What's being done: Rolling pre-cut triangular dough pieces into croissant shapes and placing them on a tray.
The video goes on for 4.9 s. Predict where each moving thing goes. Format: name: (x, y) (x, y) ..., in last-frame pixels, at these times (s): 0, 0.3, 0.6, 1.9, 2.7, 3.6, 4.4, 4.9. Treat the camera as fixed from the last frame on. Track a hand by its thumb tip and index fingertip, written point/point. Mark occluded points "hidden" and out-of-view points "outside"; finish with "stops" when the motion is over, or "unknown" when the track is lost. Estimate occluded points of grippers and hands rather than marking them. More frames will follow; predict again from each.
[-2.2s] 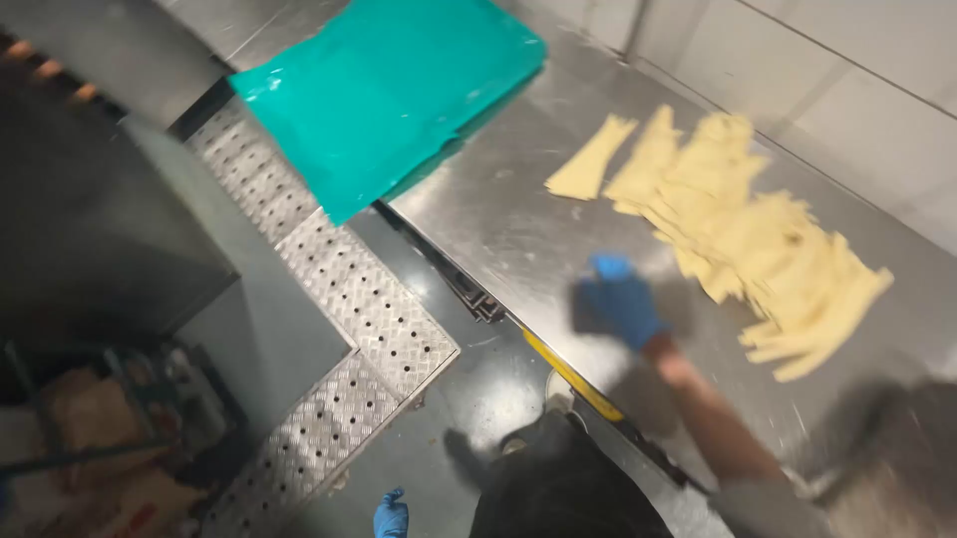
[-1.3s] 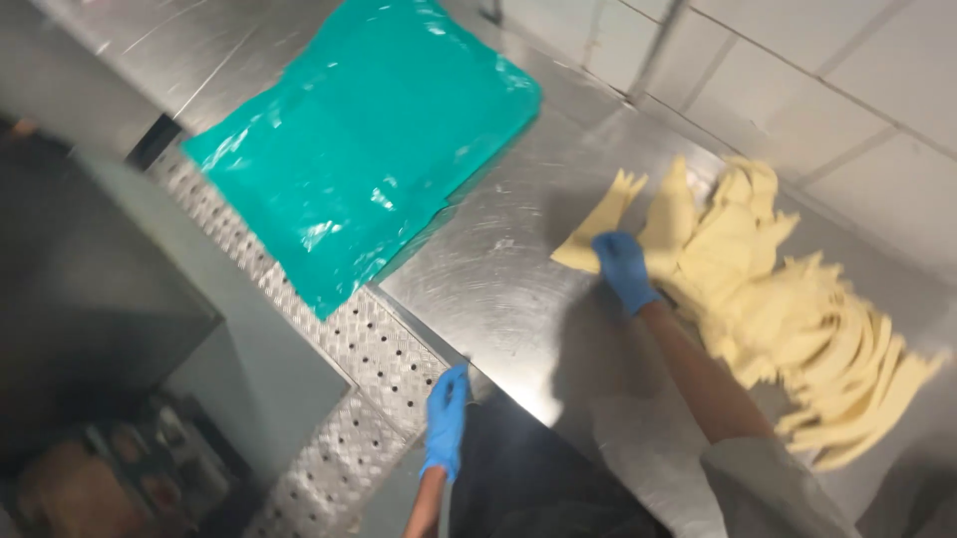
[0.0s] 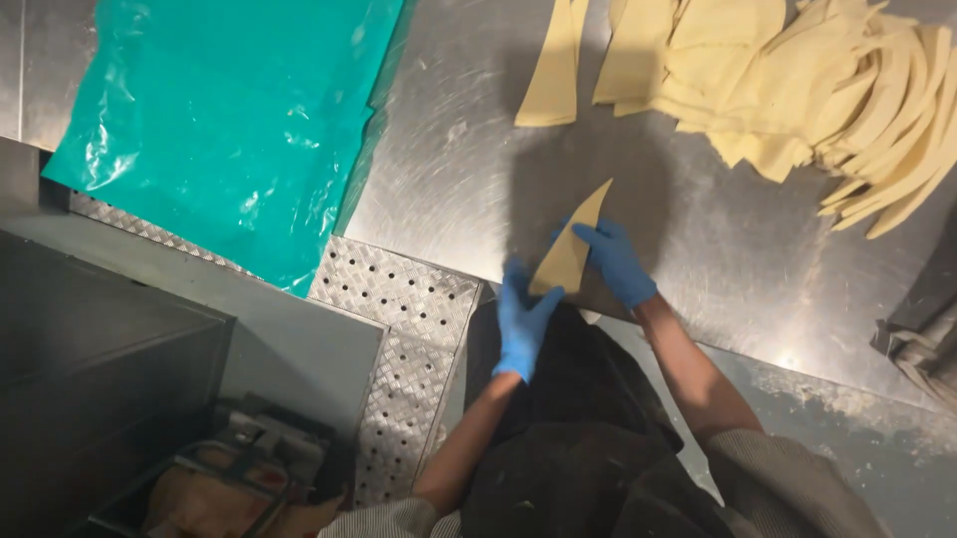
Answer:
triangular dough piece: (568, 251) (558, 239) (548, 237) (533, 214) (541, 217) (543, 219) (549, 216) (542, 200)
left hand: (553, 299)/(528, 269) (589, 323)/(560, 270) (596, 317)/(565, 263) (553, 301)/(537, 255) (531, 276)/(541, 264) (539, 281)/(533, 275) (572, 321)/(552, 269) (569, 285)/(544, 232)
right hand: (579, 230)/(566, 225) (563, 215)/(551, 213) (546, 218)/(537, 216) (542, 110)/(539, 97) (573, 271)/(567, 259) (560, 281)/(570, 268) (558, 309)/(562, 272) (554, 275)/(559, 235)

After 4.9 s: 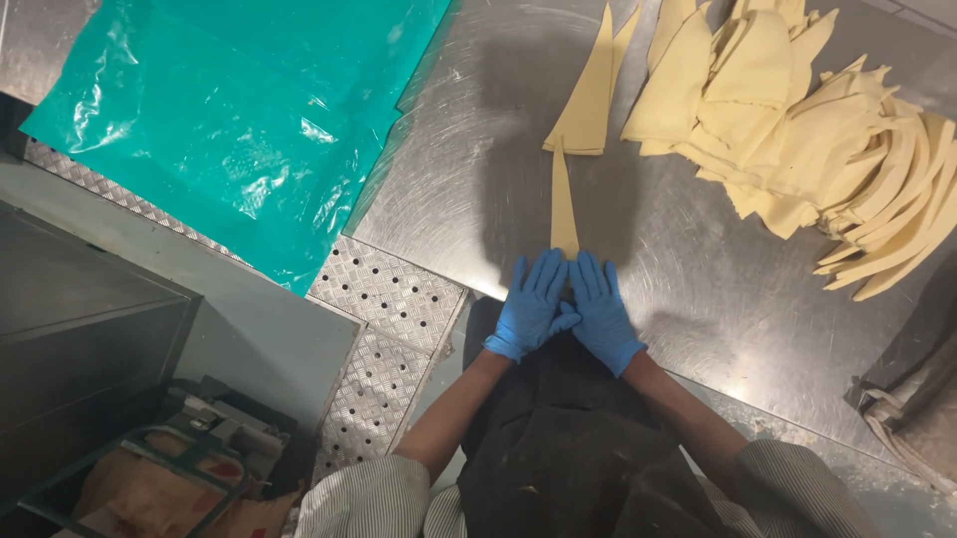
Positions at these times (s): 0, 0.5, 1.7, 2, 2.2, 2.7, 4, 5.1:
triangular dough piece: (564, 232) (563, 246) (567, 220) (554, 223) (563, 246) (576, 273) (567, 267) (542, 201)
left hand: (579, 317)/(560, 261) (553, 286)/(559, 266) (571, 238)/(584, 202) (558, 226)/(553, 199) (550, 245)/(543, 220) (563, 275)/(573, 253) (551, 277)/(571, 253) (522, 201)/(553, 189)
right hand: (564, 304)/(574, 266) (574, 287)/(576, 271) (576, 249)/(588, 211) (563, 240)/(558, 196) (575, 253)/(562, 207) (599, 278)/(586, 229) (587, 273)/(575, 224) (585, 186)/(575, 158)

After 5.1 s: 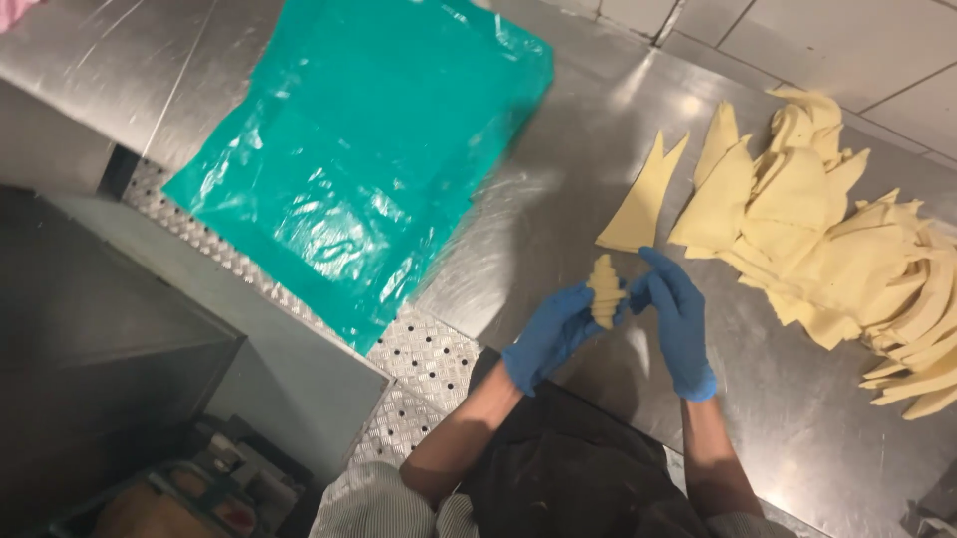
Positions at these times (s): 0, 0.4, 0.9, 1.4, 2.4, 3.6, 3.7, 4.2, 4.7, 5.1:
triangular dough piece: (604, 291) (578, 248) (526, 127) (518, 63) (508, 71) stops
triangular dough piece: (718, 203) (718, 203) (718, 203) (718, 203) (724, 195) (649, 345) (641, 369) (618, 349) (619, 344) (626, 332)
left hand: (589, 292)/(616, 282) (556, 238)/(583, 237) (514, 130)/(519, 124) (521, 72)/(511, 53) (594, 264)/(597, 236) (635, 348)/(651, 346) (624, 378)/(640, 366) (602, 389)/(584, 355) (628, 429)/(628, 370) (621, 423)/(625, 370)
right hand: (646, 283)/(637, 257) (597, 255)/(592, 251) (604, 228)/(600, 215) (635, 267)/(641, 260) (670, 232)/(702, 209) (687, 370)/(680, 352) (682, 370)/(659, 351) (638, 334)/(623, 326) (636, 321)/(623, 314) (659, 278)/(646, 275)

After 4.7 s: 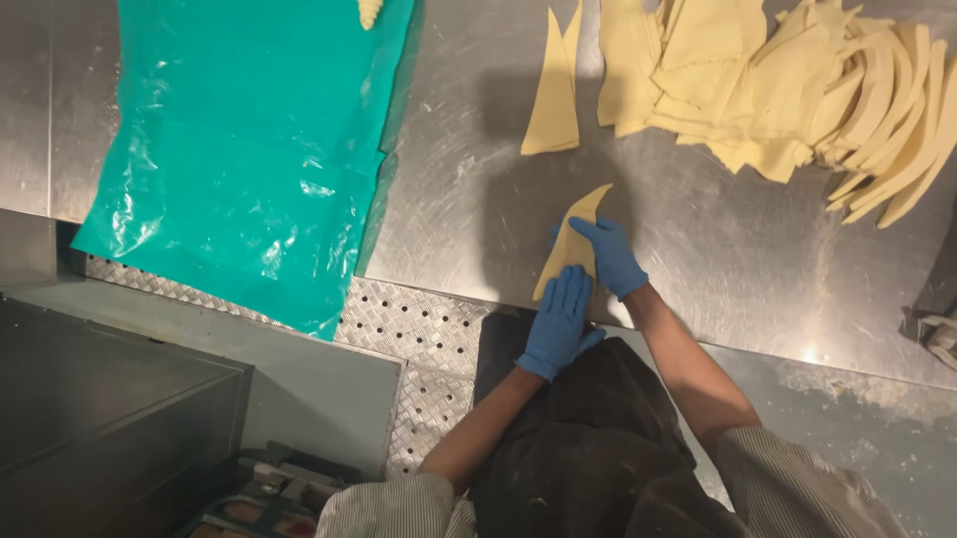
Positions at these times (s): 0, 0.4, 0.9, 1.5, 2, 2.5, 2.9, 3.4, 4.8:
triangular dough piece: (571, 250) (573, 234) (571, 207) (567, 197) (569, 222) stops
left hand: (602, 329)/(584, 272) (595, 326)/(582, 273) (593, 325)/(580, 272) (595, 322)/(578, 265) (564, 309)/(524, 251) (563, 362)/(550, 305) (571, 353)/(560, 297) (572, 348)/(560, 285) (553, 268)/(560, 245)
right hand: (575, 219)/(563, 217) (580, 165)/(569, 168) (576, 88)/(566, 99) (570, 40)/(563, 51) (583, 279)/(599, 242) (565, 344)/(579, 307) (552, 337)/(568, 297) (555, 329)/(571, 291) (572, 272)/(576, 251)

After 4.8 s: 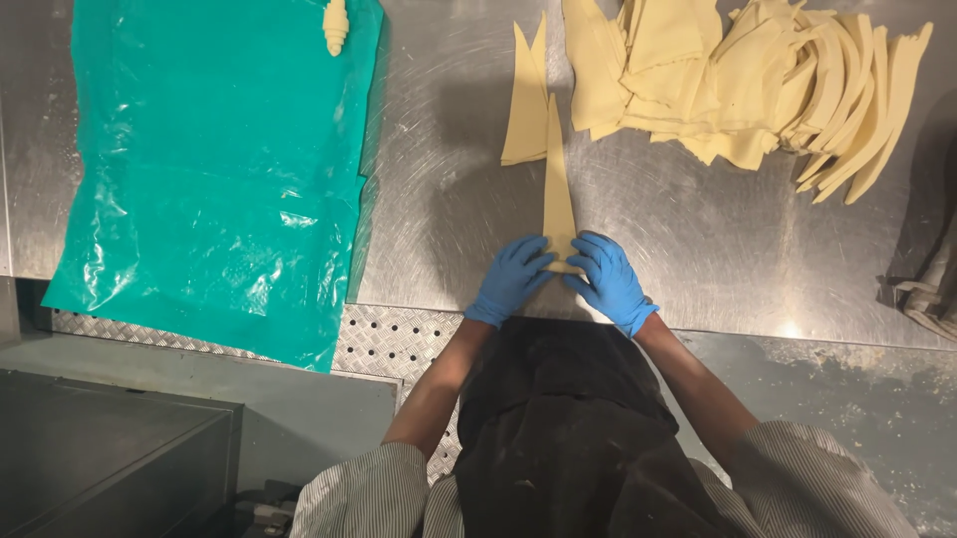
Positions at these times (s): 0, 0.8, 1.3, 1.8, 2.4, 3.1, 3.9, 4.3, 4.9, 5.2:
triangular dough piece: (559, 232) (559, 210) (556, 205) (566, 242) (571, 256) (562, 254) (571, 252) (573, 258) (549, 244) (515, 207)
left hand: (549, 276)/(553, 253) (561, 254)/(568, 216) (550, 203)/(556, 190) (560, 246)/(570, 224) (559, 260)/(574, 238) (551, 257)/(570, 240) (551, 256)/(571, 234) (558, 263)/(579, 242) (534, 246)/(558, 223) (493, 208)/(520, 185)
right hand: (568, 278)/(570, 258) (573, 246)/(573, 225) (567, 211)/(569, 162) (585, 248)/(571, 194) (593, 259)/(573, 211) (581, 263)/(564, 204) (595, 267)/(580, 199) (591, 270)/(575, 202) (578, 235)/(561, 171) (548, 196)/(535, 144)

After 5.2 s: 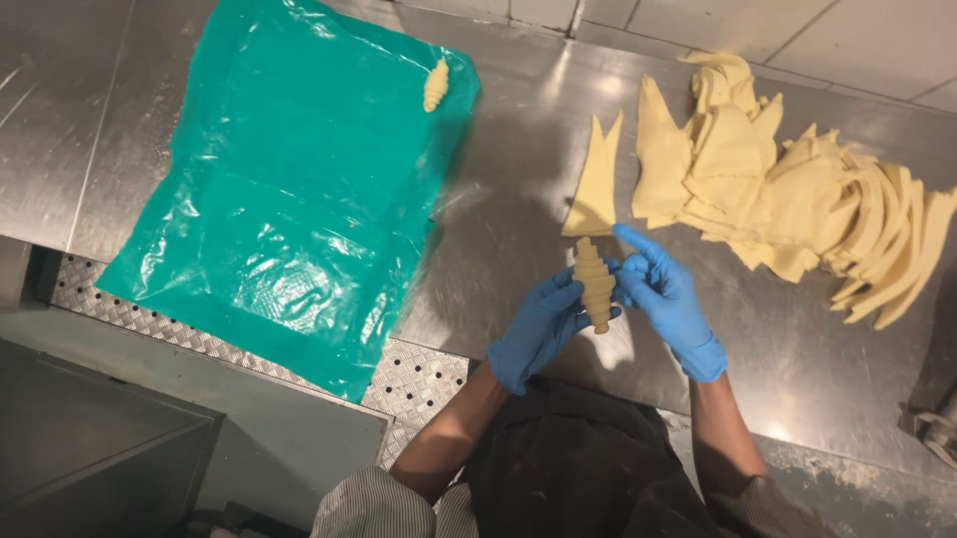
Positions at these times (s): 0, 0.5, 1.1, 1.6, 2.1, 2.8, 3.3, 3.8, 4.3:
triangular dough piece: (594, 284) (453, 148) (423, 73) stops
triangular dough piece: (661, 158) (661, 158) (661, 158) (661, 158) (661, 158) (671, 159) (663, 153) (684, 144) (654, 292)
left hand: (577, 282)/(601, 265) (447, 148)/(453, 139) (433, 80)/(423, 70) (393, 84)/(380, 62) (574, 323)/(563, 275) (619, 313)/(607, 285) (648, 193)/(654, 202) (689, 164)/(685, 182) (637, 313)/(645, 307)
right hand: (625, 279)/(620, 231) (616, 222)/(625, 194) (639, 239)/(648, 222) (656, 268)/(657, 269) (664, 219)/(679, 163) (676, 220)/(670, 202) (673, 204)/(674, 191) (738, 180)/(700, 189) (668, 281)/(645, 278)

